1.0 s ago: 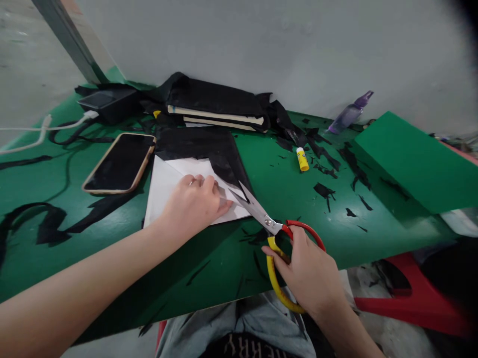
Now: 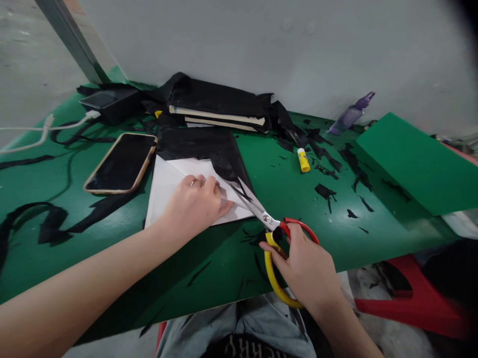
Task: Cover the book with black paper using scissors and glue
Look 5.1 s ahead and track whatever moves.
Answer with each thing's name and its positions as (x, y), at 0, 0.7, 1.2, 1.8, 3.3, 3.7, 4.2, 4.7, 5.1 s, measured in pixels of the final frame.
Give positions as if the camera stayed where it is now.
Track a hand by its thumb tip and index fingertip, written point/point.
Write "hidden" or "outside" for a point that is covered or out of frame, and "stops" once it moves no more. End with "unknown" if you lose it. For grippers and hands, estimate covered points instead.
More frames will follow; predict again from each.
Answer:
scissors with red and yellow handles: (273, 225) (275, 228) (277, 228) (278, 230) (284, 241) (281, 238) (275, 230) (273, 225) (273, 224)
left hand: (230, 202)/(212, 193) (222, 182)/(219, 180) (249, 197)/(253, 202) (244, 184)/(244, 176) (246, 200)/(246, 193) (246, 196)/(244, 201) stops
right hand: (265, 241)/(284, 232) (266, 243)/(285, 231) (266, 242)/(285, 233) (267, 245)/(287, 235) (274, 258)/(293, 245) (272, 253)/(290, 240) (266, 244)/(286, 230) (265, 238)/(285, 228) (266, 238)/(285, 230)

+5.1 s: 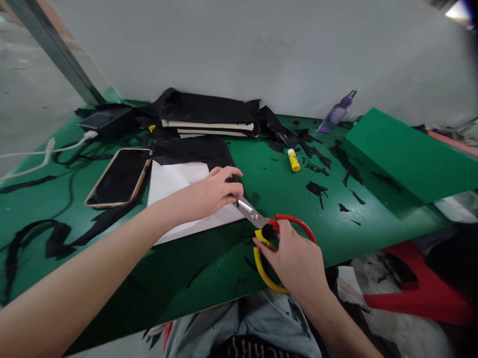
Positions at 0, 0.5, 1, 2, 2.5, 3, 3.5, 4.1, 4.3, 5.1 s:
scissors with red and yellow handles: (263, 223) (263, 222) (264, 224) (267, 223) (294, 217) (308, 201) (313, 204) (313, 204) (313, 204) (308, 201)
left hand: (237, 197)/(236, 204) (236, 198)/(235, 204) (237, 198)/(235, 203) (237, 199)/(235, 203) (236, 192)/(235, 196) (237, 194)/(234, 197) (236, 191)/(234, 192) (229, 180)/(238, 172) (211, 165)/(216, 157) (198, 153)/(208, 151)
right hand: (259, 237)/(277, 228) (258, 236)/(277, 229) (259, 239)/(280, 232) (262, 236)/(283, 229) (287, 229)/(305, 227) (310, 212)/(324, 201) (268, 206)/(266, 192) (280, 173)/(273, 172) (314, 182)/(331, 163) (311, 213)/(318, 204)

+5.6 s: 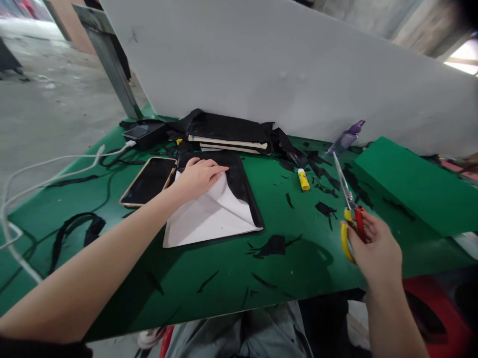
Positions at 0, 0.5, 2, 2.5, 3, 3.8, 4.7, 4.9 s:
scissors with red and yellow handles: (320, 221) (322, 223) (264, 217) (263, 219) (267, 221) (312, 211) (286, 231) (279, 232)
left hand: (219, 172)/(227, 170) (220, 173)/(228, 169) (214, 172)/(227, 168) (214, 172)/(226, 169) (214, 172)/(226, 169) (215, 169)/(221, 157) stops

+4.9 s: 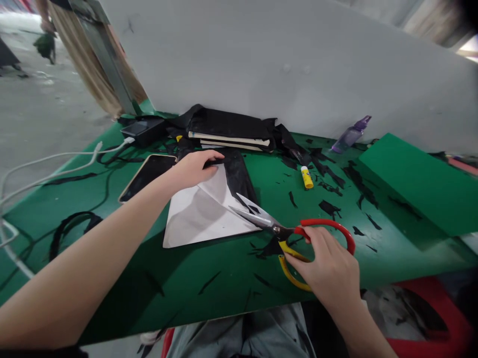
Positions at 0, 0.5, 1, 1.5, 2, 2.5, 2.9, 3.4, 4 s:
scissors with red and yellow handles: (285, 235) (277, 228) (278, 228) (277, 227) (278, 228) (279, 229) (281, 229) (299, 222) (304, 222)

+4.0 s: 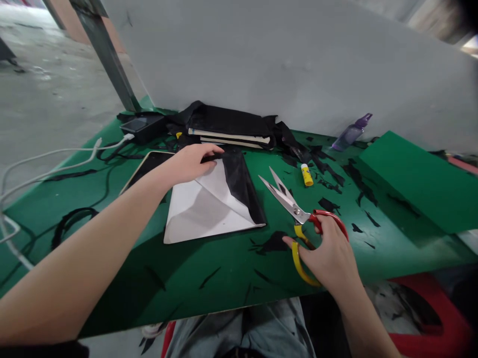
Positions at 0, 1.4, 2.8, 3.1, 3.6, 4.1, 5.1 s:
scissors with red and yellow handles: (304, 219) (327, 207) stops
left hand: (216, 164)/(223, 153) (218, 166)/(224, 153) (181, 186)/(193, 194) (179, 217)/(189, 202) (181, 232)/(186, 204) (191, 249)/(201, 218) (173, 238)/(194, 227)
right hand: (287, 238)/(310, 224) (326, 211)/(341, 206) (229, 229)/(217, 209) (226, 228)/(209, 213) (222, 239)/(205, 222) (253, 228)/(241, 202) (240, 227)/(233, 225)

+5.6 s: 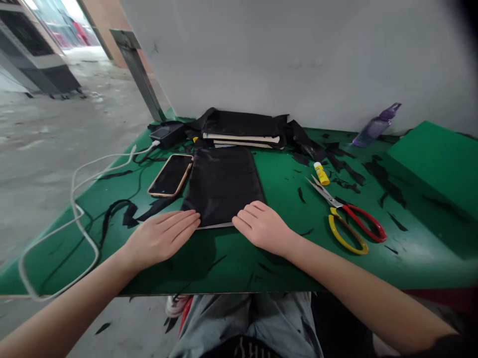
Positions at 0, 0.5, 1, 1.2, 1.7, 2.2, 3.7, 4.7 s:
book with black paper cover: (225, 185) (224, 185) (224, 186) (224, 186) (223, 186) (220, 186) (236, 180) (255, 187)
left hand: (185, 232)/(201, 226) (183, 235)/(202, 230) (185, 231)/(200, 225) (184, 232)/(200, 227) (174, 236)/(191, 230) (210, 231)/(212, 221) (246, 189)/(256, 175) (284, 220)/(293, 199)
right hand: (241, 222)/(237, 223) (246, 232)/(235, 227) (245, 233)/(237, 225) (241, 225)/(237, 220) (234, 227)/(232, 228) (240, 220)/(238, 225) (272, 185)/(269, 195) (330, 220)/(317, 221)

